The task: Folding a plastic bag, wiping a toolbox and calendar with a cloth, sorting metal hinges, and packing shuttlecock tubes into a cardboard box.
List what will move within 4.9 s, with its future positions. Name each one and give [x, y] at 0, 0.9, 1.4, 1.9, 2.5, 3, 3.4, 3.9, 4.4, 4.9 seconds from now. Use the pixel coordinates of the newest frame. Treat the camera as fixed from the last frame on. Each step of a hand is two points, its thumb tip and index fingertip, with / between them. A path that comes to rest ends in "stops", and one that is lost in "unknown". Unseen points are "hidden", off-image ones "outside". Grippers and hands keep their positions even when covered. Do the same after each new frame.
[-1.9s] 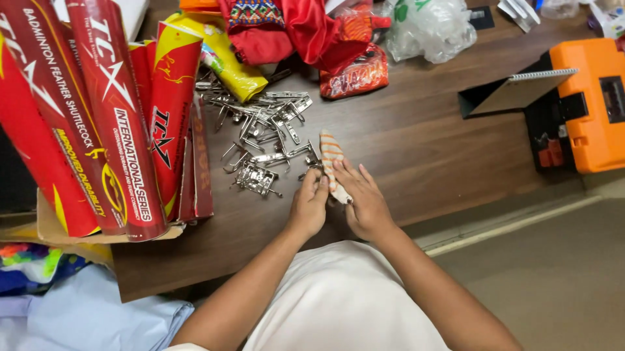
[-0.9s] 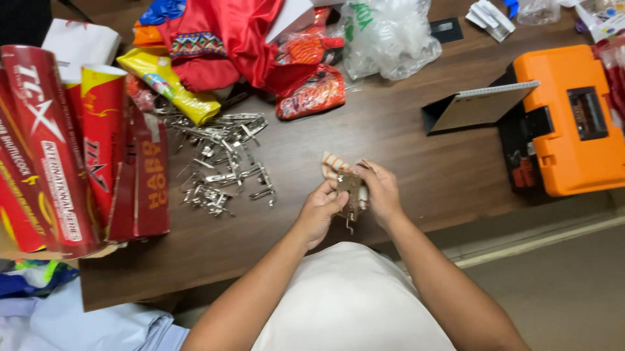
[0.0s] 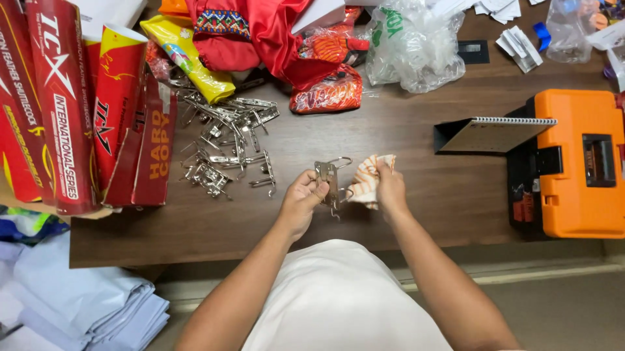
orange-striped white cloth: [369, 181] [338, 228] [356, 223] [353, 224] [327, 221] [318, 230] [337, 240] [347, 232] [352, 237] [334, 231]
metal lever-arch binder mechanism: [330, 182] [342, 206] [302, 189] [338, 173] [401, 146] stops
bunch of metal binder mechanisms: [225, 161] [225, 161] [225, 161] [225, 161] [225, 161] [221, 155] [254, 154] [306, 150] [339, 156] [338, 160]
flat metal strip: hidden hidden hidden hidden hidden [342, 217] [363, 235] [371, 221] [376, 222] [355, 222]
left hand: [329, 185]/[328, 185] [331, 204]/[333, 202] [301, 191]/[298, 191] [334, 187]/[330, 173] [236, 199]/[216, 191] [226, 159]/[207, 151] [261, 162]/[244, 153] [325, 167]/[306, 157] [329, 164]/[325, 158] [305, 134]/[302, 123]
right hand: [378, 163]/[365, 173] [356, 199]/[344, 201] [364, 208]/[360, 209] [359, 212]/[355, 215] [335, 210]/[333, 210] [332, 222]/[332, 220] [351, 236]/[351, 232] [361, 226]/[359, 219] [366, 228]/[363, 220] [351, 226]/[351, 219]

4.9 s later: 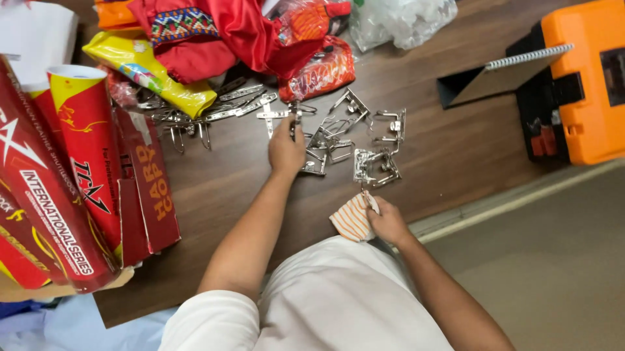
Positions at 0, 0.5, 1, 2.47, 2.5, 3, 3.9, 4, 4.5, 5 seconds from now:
orange-striped white cloth: [353, 217] [382, 202] [407, 197] [381, 204] [382, 204] [380, 196] [416, 226] [417, 223] [411, 214] [390, 211]
bunch of metal binder mechanisms: [342, 146] [371, 151] [393, 136] [367, 154] [366, 155] [371, 147] stops
flat metal strip: [372, 203] [402, 183] [394, 158] [390, 149] [389, 151] [387, 147] [399, 182] [400, 182] [396, 191] [344, 208]
left hand: [299, 127]/[293, 116] [338, 152]/[330, 141] [380, 158]/[386, 153] [286, 208]/[281, 193] [283, 211]/[278, 196] [319, 227]/[318, 212] [360, 193]/[352, 188] [369, 199]/[362, 199] [391, 191]/[387, 190] [336, 191]/[338, 194]
right hand: [369, 208]/[367, 200] [399, 184]/[400, 174] [403, 162]/[400, 168] [373, 164]/[389, 169] [374, 166]/[389, 172] [384, 160]/[396, 160] [400, 190]/[409, 180] [400, 188]/[408, 178] [401, 199]/[409, 192] [371, 222]/[376, 211]

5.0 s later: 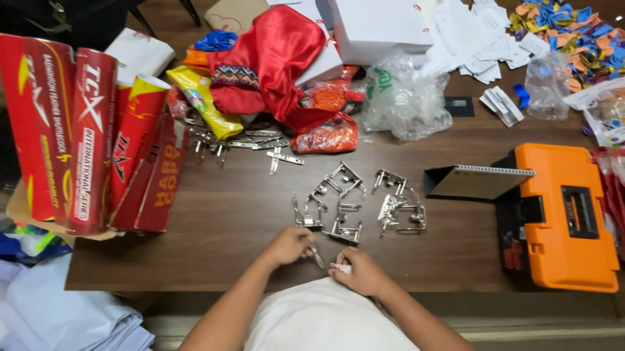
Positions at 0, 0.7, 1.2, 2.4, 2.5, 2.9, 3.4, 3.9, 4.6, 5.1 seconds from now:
orange-striped white cloth: [357, 273] [329, 258] [416, 241] [313, 234] [309, 234] [289, 212] [250, 194] [286, 216] [373, 272] [402, 281]
metal lever-arch binder mechanism: [390, 181] [390, 181] [408, 185] hidden hidden hidden hidden hidden hidden hidden
bunch of metal binder mechanisms: [353, 205] [353, 205] [382, 210] [413, 208] stops
small bunch of metal binder mechanisms: [209, 147] [209, 147] [209, 147] [209, 147] [209, 147] [227, 153] [233, 154] [275, 165] [385, 227] [403, 238]
flat metal strip: [316, 256] [277, 196] stops
left hand: [313, 237]/[315, 242] [295, 242]/[287, 189] [359, 242]/[361, 183] [248, 202]/[240, 189] [235, 182]/[225, 169] [218, 156]/[204, 129] [221, 158]/[222, 147] [263, 181]/[265, 178] [369, 239]/[376, 229] [389, 241]/[387, 230]
right hand: [333, 274]/[342, 265] [337, 247]/[340, 248] [439, 232]/[436, 226] [310, 216]/[310, 210] [303, 214]/[303, 208] [284, 189]/[280, 186] [238, 168]/[242, 163] [285, 188]/[286, 187] [385, 248]/[386, 247] [403, 271]/[407, 281]

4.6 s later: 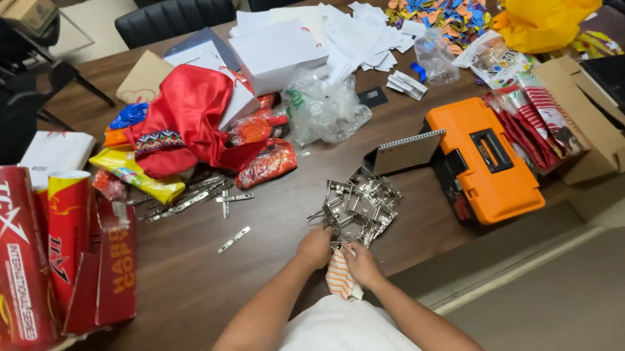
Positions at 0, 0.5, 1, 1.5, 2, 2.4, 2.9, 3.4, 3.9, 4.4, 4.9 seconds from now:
orange-striped white cloth: [342, 275] [369, 273] [302, 251] [296, 214] stops
small bunch of metal binder mechanisms: [337, 229] [352, 233] hidden hidden hidden hidden hidden hidden hidden hidden hidden
flat metal strip: [234, 240] [234, 240] [234, 240] [234, 240] [234, 240] [258, 229] hidden hidden hidden hidden hidden
bunch of flat metal strips: [190, 198] [190, 198] [190, 198] [174, 181] [176, 198] [201, 226] [235, 235] [232, 239] [235, 232] [249, 223] [249, 223]
dark red shuttlecock tube: [19, 263] [19, 263] [19, 263] [19, 263] [19, 263] [19, 263] [19, 263] [19, 263] [19, 263] [19, 263] [3, 243]
left hand: [325, 245]/[329, 234] [341, 241]/[336, 231] [251, 252]/[237, 237] [164, 205]/[140, 194] [163, 198]/[134, 186] [194, 234]/[179, 216] [233, 263]/[207, 238] [204, 270]/[175, 272] [220, 258]/[196, 248] [106, 275]/[90, 253] outside
right hand: [343, 248]/[346, 247] [364, 264]/[373, 271] [292, 236]/[296, 222] [195, 192]/[197, 166] [172, 198]/[177, 179] [196, 232]/[194, 211] [259, 250]/[260, 221] [267, 245]/[269, 231] [262, 250]/[267, 228] [159, 239]/[168, 217] [46, 236]/[71, 205]

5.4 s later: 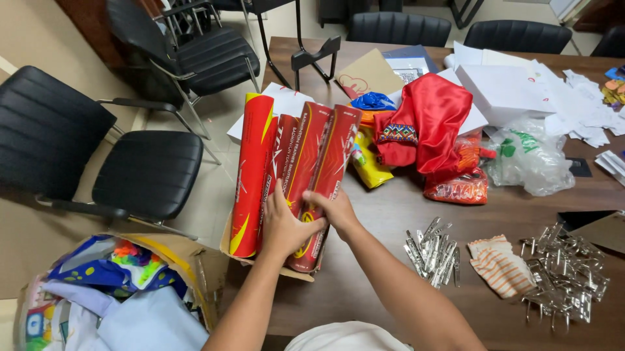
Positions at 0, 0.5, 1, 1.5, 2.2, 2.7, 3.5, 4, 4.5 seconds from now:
dark red shuttlecock tube: [326, 185] [405, 187] [408, 255] [372, 225] stops
dark red shuttlecock tube: [304, 171] [375, 181] [354, 248] [345, 201] [337, 197] stops
red and yellow shuttlecock tube: [323, 182] [323, 182] [323, 182] [323, 182] [307, 188] [289, 191] [348, 203] [359, 221] [355, 230]
red and yellow shuttlecock tube: hidden hidden [319, 213] [319, 213] [319, 184] [319, 164] [437, 140] [406, 237] [391, 241]
left hand: [325, 221]/[274, 179] [383, 205]/[351, 168] [368, 254]/[340, 238] [362, 233]/[349, 220] [315, 218]/[290, 194] [303, 223]/[279, 195] [361, 231]/[335, 206] [368, 236]/[342, 216] [365, 244]/[342, 220]
right hand: [308, 196]/[314, 190] [405, 177]/[387, 171] [401, 255]/[406, 248] [368, 228]/[376, 214] [327, 184]/[325, 171] [305, 172]/[319, 163] [453, 126]/[459, 115] [410, 203]/[415, 197] [386, 214]/[393, 203]

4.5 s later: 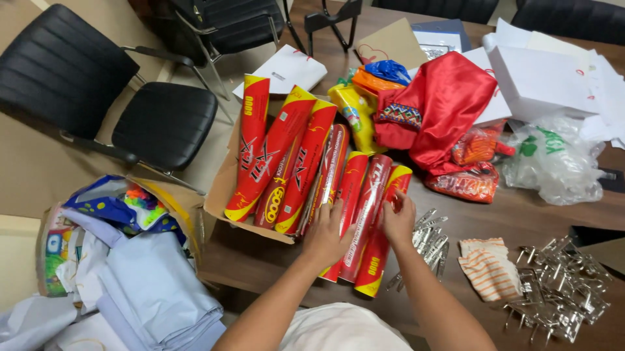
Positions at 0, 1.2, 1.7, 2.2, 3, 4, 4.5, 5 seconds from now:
dark red shuttlecock tube: [277, 185] [277, 185] [277, 185] [277, 185] [239, 158] [389, 230] [405, 251] [404, 256]
red and yellow shuttlecock tube: [270, 154] [279, 133] [338, 192] [339, 201] [361, 215] stops
red and yellow shuttlecock tube: [306, 168] [359, 113] [412, 207] [379, 211] [394, 202] stops
red and yellow shuttlecock tube: [251, 137] [251, 137] [251, 137] [251, 137] [275, 146] [331, 177] [344, 208] [351, 212]
left hand: [352, 228]/[333, 200] [287, 167]/[259, 141] [350, 205]/[325, 176] [347, 211]/[327, 188] [279, 172]/[261, 157] [344, 194]/[323, 162] [375, 225]/[353, 199] [365, 219]/[342, 199]
right hand: [386, 201]/[396, 191] [384, 100]/[408, 92] [433, 159]/[431, 160] [393, 169]/[410, 166] [302, 145]/[321, 141] [437, 165]/[433, 167] [415, 178]/[415, 180] [393, 180]/[410, 183]

